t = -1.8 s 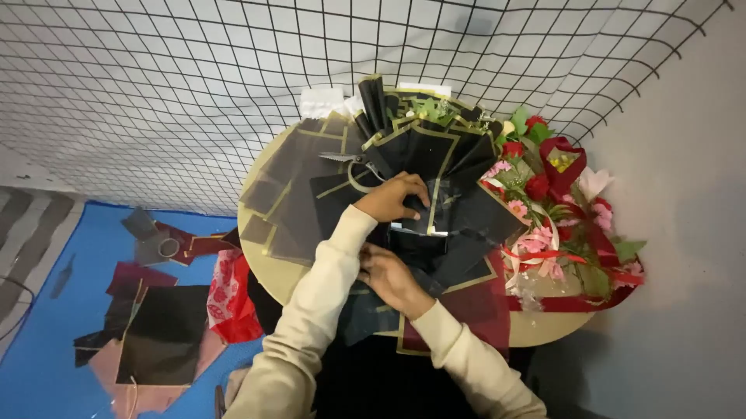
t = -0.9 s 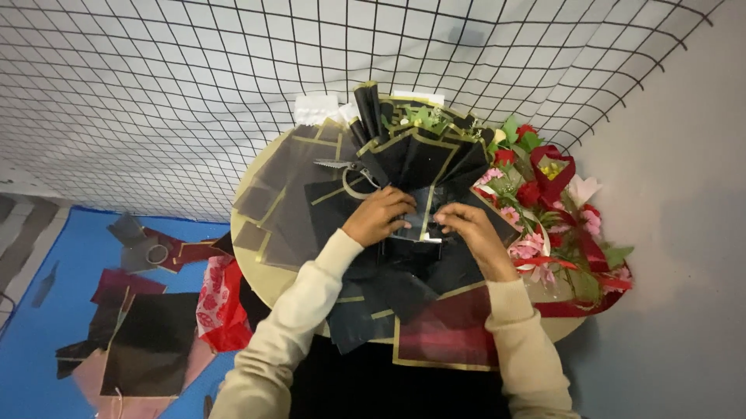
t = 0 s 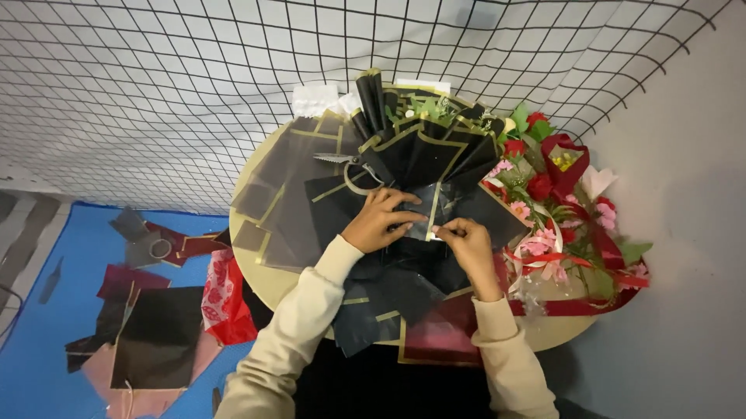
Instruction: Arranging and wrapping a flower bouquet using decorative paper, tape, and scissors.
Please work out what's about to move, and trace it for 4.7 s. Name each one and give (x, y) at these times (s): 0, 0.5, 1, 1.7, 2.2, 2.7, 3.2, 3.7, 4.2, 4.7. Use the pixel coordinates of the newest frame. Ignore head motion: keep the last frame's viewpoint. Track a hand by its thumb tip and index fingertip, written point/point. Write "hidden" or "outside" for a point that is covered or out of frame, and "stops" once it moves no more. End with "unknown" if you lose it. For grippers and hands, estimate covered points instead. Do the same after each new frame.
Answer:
silver metal scissors: (347, 159) (347, 159) (347, 159) (347, 159) (347, 159) (344, 167) (353, 174) (447, 199) (516, 160) (521, 184)
roll of clear tape: (364, 176) (364, 176) (364, 176) (364, 176) (364, 176) (359, 175) (374, 182) (409, 197) (492, 156) (503, 179)
pleated black gold-edged bouquet wrap: (427, 161) (428, 163) (433, 164) (434, 163) (434, 164) (440, 164) (445, 162) (461, 161) (446, 151) (446, 151)
left hand: (410, 225)/(422, 220) (407, 228)/(421, 232) (410, 227)/(423, 212) (399, 207)/(404, 198) (368, 207)/(367, 201) (372, 205)/(366, 180) (335, 189)/(337, 182) (384, 156)/(398, 155) (462, 130)/(472, 130) (486, 159)/(501, 164)
right hand: (433, 231)/(437, 231) (435, 232)/(450, 239) (438, 234)/(458, 229) (416, 221)/(414, 202) (420, 206)/(410, 201) (421, 203)/(412, 202) (419, 205)/(413, 202) (423, 200)/(413, 195) (466, 182)/(454, 172) (560, 200)/(509, 195)

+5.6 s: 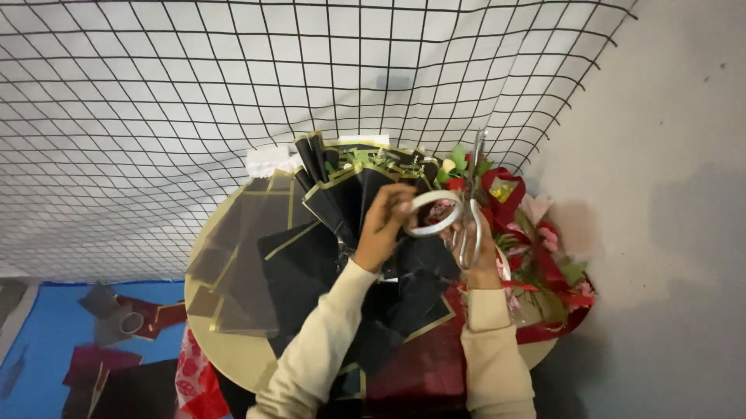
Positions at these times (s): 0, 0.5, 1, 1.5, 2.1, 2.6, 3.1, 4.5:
silver metal scissors: (472, 200) (458, 213) (450, 216) (432, 222) (446, 209) (441, 214) (446, 217) (456, 221)
roll of clear tape: (432, 213) (415, 233) (407, 232) (411, 238) (420, 239) (409, 241) stops
left hand: (407, 204)/(411, 189) (399, 233)/(401, 217) (387, 234)/(403, 229) (398, 247)/(406, 250) (397, 252)/(402, 254) (396, 257)/(398, 262) (397, 260)/(399, 263) (401, 257)/(408, 255)
right hand: (471, 212)/(460, 205) (431, 219)/(441, 215) (430, 217)/(432, 216) (404, 239)/(426, 223) (448, 211)/(432, 219) (430, 221)/(428, 221) (429, 223)/(431, 223) (429, 217)/(439, 213)

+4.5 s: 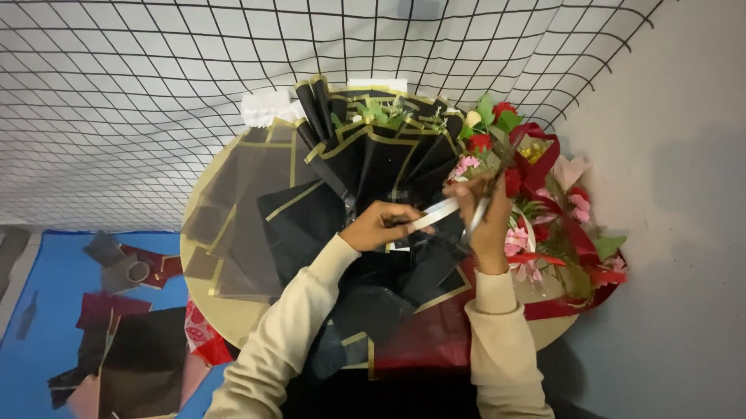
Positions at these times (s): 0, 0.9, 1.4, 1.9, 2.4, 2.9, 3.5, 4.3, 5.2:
silver metal scissors: (490, 192) (491, 193) (473, 191) (476, 193) (477, 193) (473, 194) (478, 188) (467, 194) (434, 209)
roll of clear tape: (434, 215) (430, 214) (432, 218) (431, 217) (434, 218) (435, 219) (435, 215) (431, 215) (438, 194)
left hand: (419, 229)/(428, 227) (415, 231)/(427, 230) (416, 234)/(424, 231) (418, 230)/(427, 229) (421, 227)/(434, 226) (425, 229)/(433, 226) (423, 230)/(431, 224) (420, 215)/(427, 208) (415, 207)/(423, 208)
right hand: (456, 183)/(467, 179) (456, 179)/(467, 185) (448, 185)/(464, 190) (450, 183)/(469, 188) (451, 181)/(470, 189) (445, 187)/(466, 193) (446, 180)/(469, 182) (439, 191)/(468, 190) (398, 222)/(434, 213)

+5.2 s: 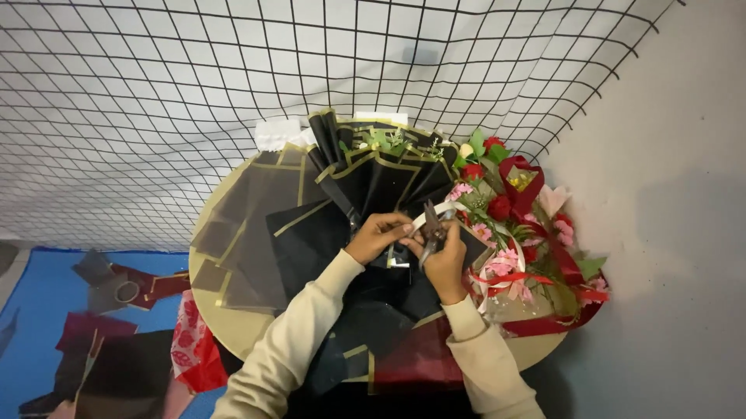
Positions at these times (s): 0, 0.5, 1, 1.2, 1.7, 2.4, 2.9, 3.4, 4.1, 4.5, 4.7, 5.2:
silver metal scissors: (432, 228) (436, 227) (445, 228) (440, 230) (436, 227) (438, 222) (451, 220) (475, 209) (486, 234) (464, 224) (459, 220) (455, 220)
roll of clear tape: (436, 214) (435, 217) (438, 215) (438, 216) (433, 220) (431, 223) (421, 240) (444, 238) (436, 245) stops
left hand: (415, 226)/(422, 226) (410, 225)/(420, 229) (411, 226)/(414, 212) (407, 222)/(411, 210) (407, 223)/(409, 218) (404, 218)/(408, 217) (409, 222)/(410, 224) (404, 224)/(404, 229) (399, 217)/(400, 215) (400, 217)/(401, 217) (401, 218)/(402, 217) (396, 213)/(398, 209)
right hand: (399, 239)/(432, 232) (399, 240)/(434, 230) (407, 234)/(444, 229) (406, 236)/(443, 232) (404, 236)/(443, 231) (404, 233)/(440, 229) (424, 222)/(455, 217) (467, 222)/(479, 214) (480, 274)/(485, 223) (485, 250)/(472, 220) (471, 253)/(460, 217) (473, 253)/(465, 223)

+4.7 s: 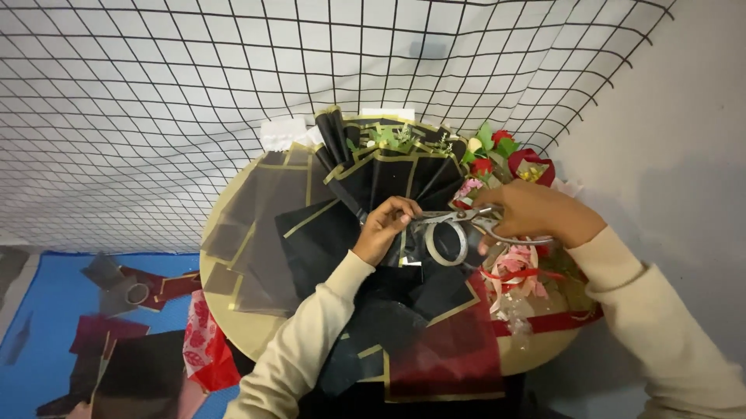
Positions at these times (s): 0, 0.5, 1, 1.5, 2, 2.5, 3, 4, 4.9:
silver metal scissors: (470, 216) (466, 217) (472, 221) (481, 229) (468, 229) (480, 229) (466, 239) hidden (490, 234)
roll of clear tape: (446, 241) (444, 240) (443, 240) (439, 242) (433, 249) (426, 247) (425, 254) (439, 281) (439, 281)
left hand: (411, 216)/(412, 214) (405, 211)/(407, 207) (425, 228)/(414, 190) (413, 217)/(405, 189) (423, 232)/(406, 188) (422, 228)/(400, 177) (416, 224)/(390, 177) (411, 224)/(405, 181) (407, 232)/(421, 217)
right hand: (484, 250)/(471, 214) (486, 249)/(476, 219) (494, 257)/(486, 222) (499, 266)/(487, 215) (489, 263)/(478, 226) (488, 271)/(487, 222) (488, 265)/(501, 245) (446, 233)/(449, 225) (417, 245)/(414, 246)

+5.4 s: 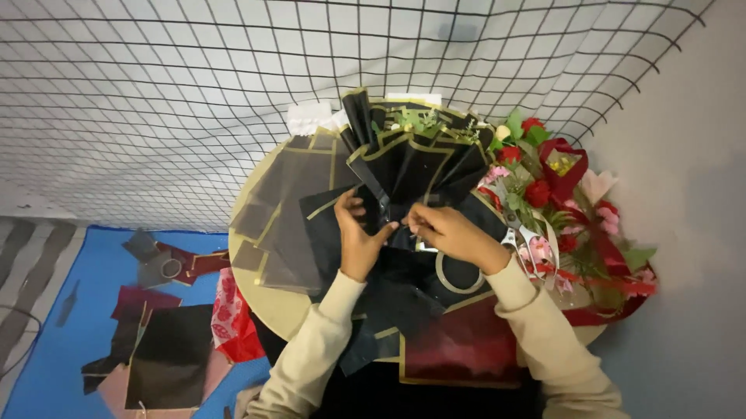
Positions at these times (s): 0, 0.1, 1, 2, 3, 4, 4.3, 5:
left hand: (395, 224)/(351, 192) (393, 223)/(350, 190) (391, 223)/(353, 202) (388, 224)/(356, 205) (388, 221)/(358, 200) (367, 225)/(359, 204) (363, 232)/(359, 213) (381, 240)/(369, 222)
right hand: (411, 232)/(414, 229) (407, 224)/(409, 224) (392, 208)/(376, 198) (379, 209)/(390, 182) (397, 212)/(384, 208) (390, 226)/(394, 222) (394, 229)/(394, 223) (391, 236)/(399, 226)

